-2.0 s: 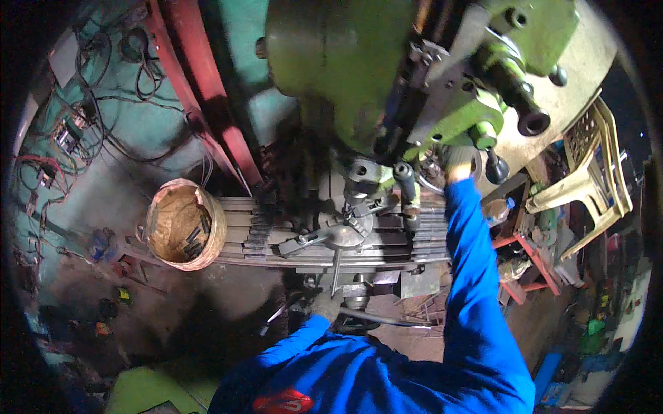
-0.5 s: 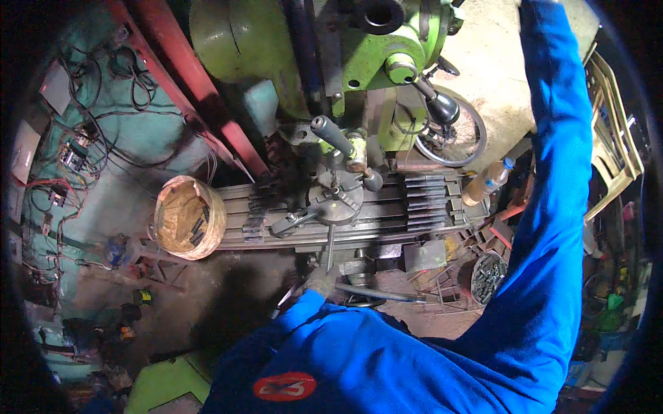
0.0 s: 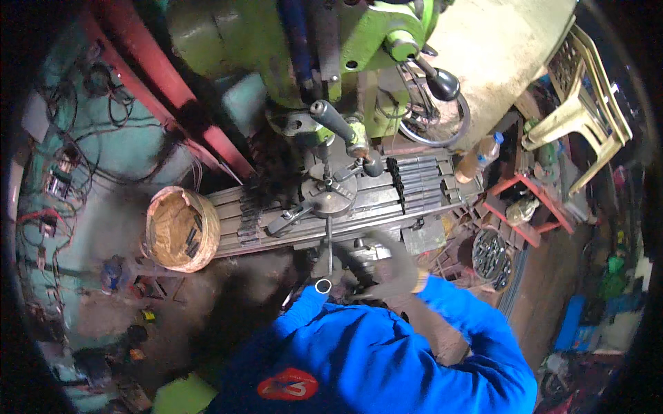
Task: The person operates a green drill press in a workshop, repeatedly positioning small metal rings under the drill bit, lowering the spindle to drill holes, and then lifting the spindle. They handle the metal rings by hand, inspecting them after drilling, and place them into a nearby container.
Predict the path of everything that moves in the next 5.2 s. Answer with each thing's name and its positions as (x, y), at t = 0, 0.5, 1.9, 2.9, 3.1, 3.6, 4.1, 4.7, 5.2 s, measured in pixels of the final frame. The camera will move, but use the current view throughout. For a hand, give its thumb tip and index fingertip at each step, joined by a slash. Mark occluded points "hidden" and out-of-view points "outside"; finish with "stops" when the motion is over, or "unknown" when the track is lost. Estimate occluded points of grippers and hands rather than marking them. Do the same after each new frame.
long steel extension pipe: (347, 277) (362, 261) (378, 254) stops
left hand: (329, 255)/(338, 260) (326, 251)/(333, 252) (335, 253)/(343, 252) (328, 242)/(329, 241) (327, 238)/(330, 235) (340, 251)/(342, 239) (340, 215)/(323, 207) (346, 209)/(324, 206) (335, 243)/(331, 230)
right hand: (357, 277)/(355, 232) (370, 260)/(373, 253) (322, 294)/(322, 278) (326, 189)/(333, 177) (326, 187)/(326, 175) (328, 249)/(332, 235) (330, 276)/(340, 263) (331, 276)/(332, 270) (339, 275)/(325, 271)

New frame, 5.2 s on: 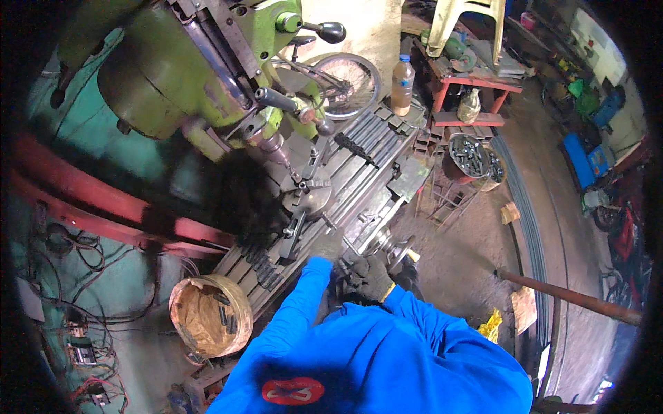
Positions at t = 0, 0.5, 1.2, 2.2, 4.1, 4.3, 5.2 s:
long steel extension pipe: (381, 224) (381, 224) (380, 225) (401, 219) stops
left hand: (343, 234)/(332, 227) (343, 236)/(346, 237) (358, 257)/(348, 241) (362, 255)/(356, 243) (358, 242)/(350, 255) (355, 244)/(349, 258) (363, 240)/(363, 250)
right hand: (366, 256)/(352, 261) (353, 280)/(343, 270) (385, 225)/(381, 221) (427, 190)/(414, 187) unknown

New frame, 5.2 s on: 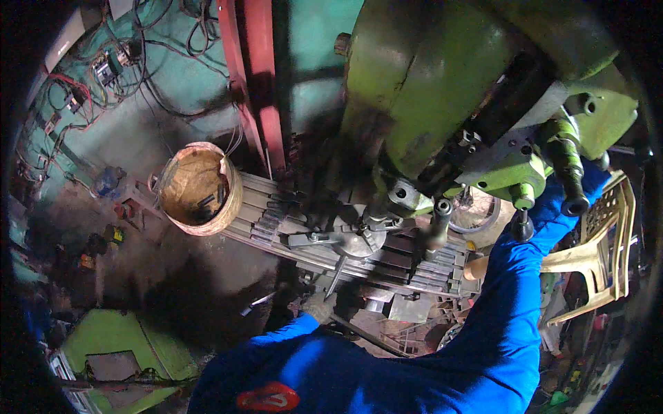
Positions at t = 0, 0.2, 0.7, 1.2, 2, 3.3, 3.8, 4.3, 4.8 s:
long steel extension pipe: (370, 336) (370, 336) (370, 336) (370, 336) (399, 314) (360, 309) (363, 314) (371, 323) (371, 323)
T-handle chuck key: (335, 282) (327, 282) (328, 279) (333, 279) (330, 278) (331, 283) (327, 287) (342, 298) (342, 298)
drill feed lever with black knob: hidden hidden (519, 213) (592, 105) hidden hidden hidden hidden hidden
short metal sleeve: (359, 228) (359, 228) (359, 228) (359, 228) (359, 228) (359, 228) (357, 230) (323, 320) (318, 328)
left hand: (335, 298)/(326, 300) (327, 296)/(317, 300) (326, 293)/(317, 294) (329, 298)/(328, 295) (321, 293)/(320, 291) (336, 278)/(341, 278) (333, 276)/(330, 270) (317, 302)/(323, 288) (313, 321)/(325, 306)
right hand: (541, 178)/(547, 167) (530, 162)/(535, 151) (487, 264)/(492, 249) (528, 209)/(543, 191) (411, 306)/(407, 310) (354, 317)/(360, 312) (353, 237)/(365, 226) (333, 304)/(330, 295) (334, 312)/(317, 305)

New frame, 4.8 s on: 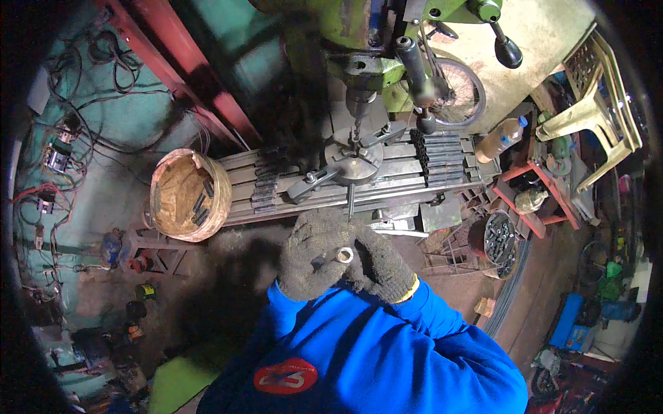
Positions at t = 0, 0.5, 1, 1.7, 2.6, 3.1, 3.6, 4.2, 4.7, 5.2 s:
short metal sleeve: (345, 256) (340, 237) (349, 223) (266, 205) (203, 203) (203, 202) (202, 204) (205, 199) stops
short metal sleeve: hidden hidden hidden hidden (439, 138) (434, 123) (358, 148) (349, 150) (358, 147) (358, 147)
left hand: (343, 256)/(347, 233) (343, 245)/(336, 221) (345, 252)/(339, 235) (274, 230)/(264, 219) (202, 219)/(202, 215) (204, 216)/(204, 215) (203, 216)/(200, 216) (319, 236)/(320, 230) (350, 233)/(357, 227) (346, 231)/(353, 222)
right hand: (360, 236)/(340, 237) (357, 239)/(333, 260) (359, 246)/(354, 237) (365, 238)/(353, 229) (430, 131)/(426, 124) (424, 130)/(425, 118) (357, 155)/(365, 145) (357, 172)/(369, 158) (320, 262)/(326, 250) (344, 251)/(347, 237)

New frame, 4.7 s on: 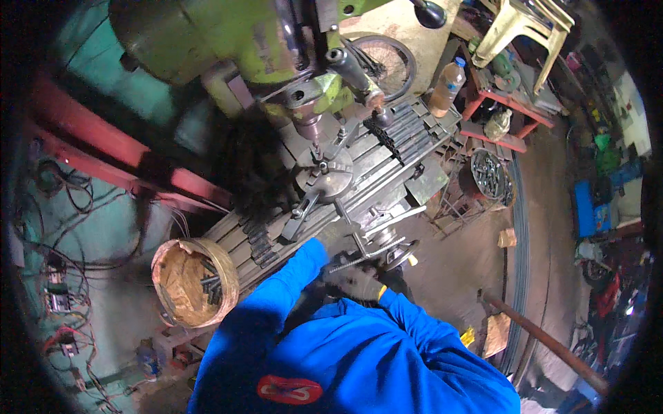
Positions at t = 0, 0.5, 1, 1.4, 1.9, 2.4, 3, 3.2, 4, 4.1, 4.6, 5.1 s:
long steel extension pipe: (394, 221) (394, 221) (394, 221) (396, 221) (424, 225) (414, 236) (425, 233) stops
T-handle chuck key: (355, 235) (362, 228) (358, 224) (354, 222) (352, 223) (352, 219) (359, 226) (368, 220) (354, 226) stops
left hand: (358, 242)/(362, 232) (353, 241)/(355, 230) (363, 241)/(357, 240) (358, 248)/(352, 237) (360, 246)/(356, 235) (368, 240)/(364, 239) (375, 237)/(356, 248) (368, 236)/(351, 248) (373, 232)/(360, 242) (372, 236)/(359, 245) stops
right hand: (344, 280)/(343, 267) (361, 261)/(357, 247) (372, 262)/(369, 255) (403, 222)/(404, 216) (458, 224)/(453, 216) (445, 230)/(437, 218) (426, 196)/(424, 185) outside outside outside outside (490, 24)/outside

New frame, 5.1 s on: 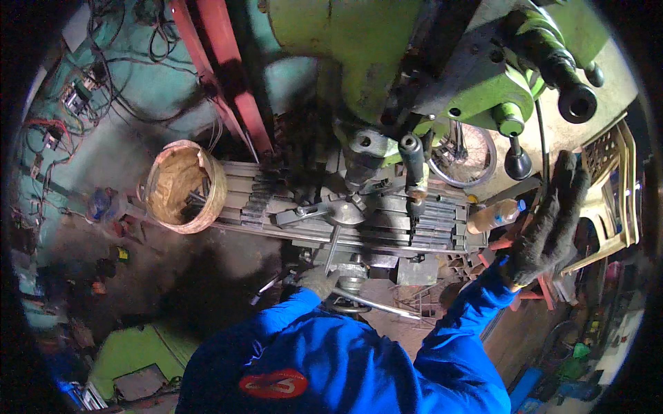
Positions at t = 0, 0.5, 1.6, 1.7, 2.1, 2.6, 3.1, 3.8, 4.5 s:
long steel extension pipe: (377, 305) (377, 305) (365, 302) (366, 303) (360, 302) (374, 303) stops
drill feed lever with black knob: (543, 140) (532, 143) (534, 164) (534, 164) (534, 164) (534, 164) (526, 131) (522, 146) (506, 81)
left hand: (339, 275)/(322, 276) (336, 274)/(322, 274) (334, 270)/(322, 272) (334, 271)/(323, 272) (336, 273)/(317, 272) (343, 273)/(321, 265) (337, 275)/(315, 269) (342, 274)/(325, 263) (338, 266)/(315, 262)
right hand: (556, 199)/(578, 170) (522, 184)/(519, 176) (395, 285)/(413, 264) (369, 313)/(379, 295) (363, 305)/(369, 297) (497, 219)/(483, 213) (519, 158)/(519, 139) (513, 186)/(516, 187) (492, 49)/(499, 38)

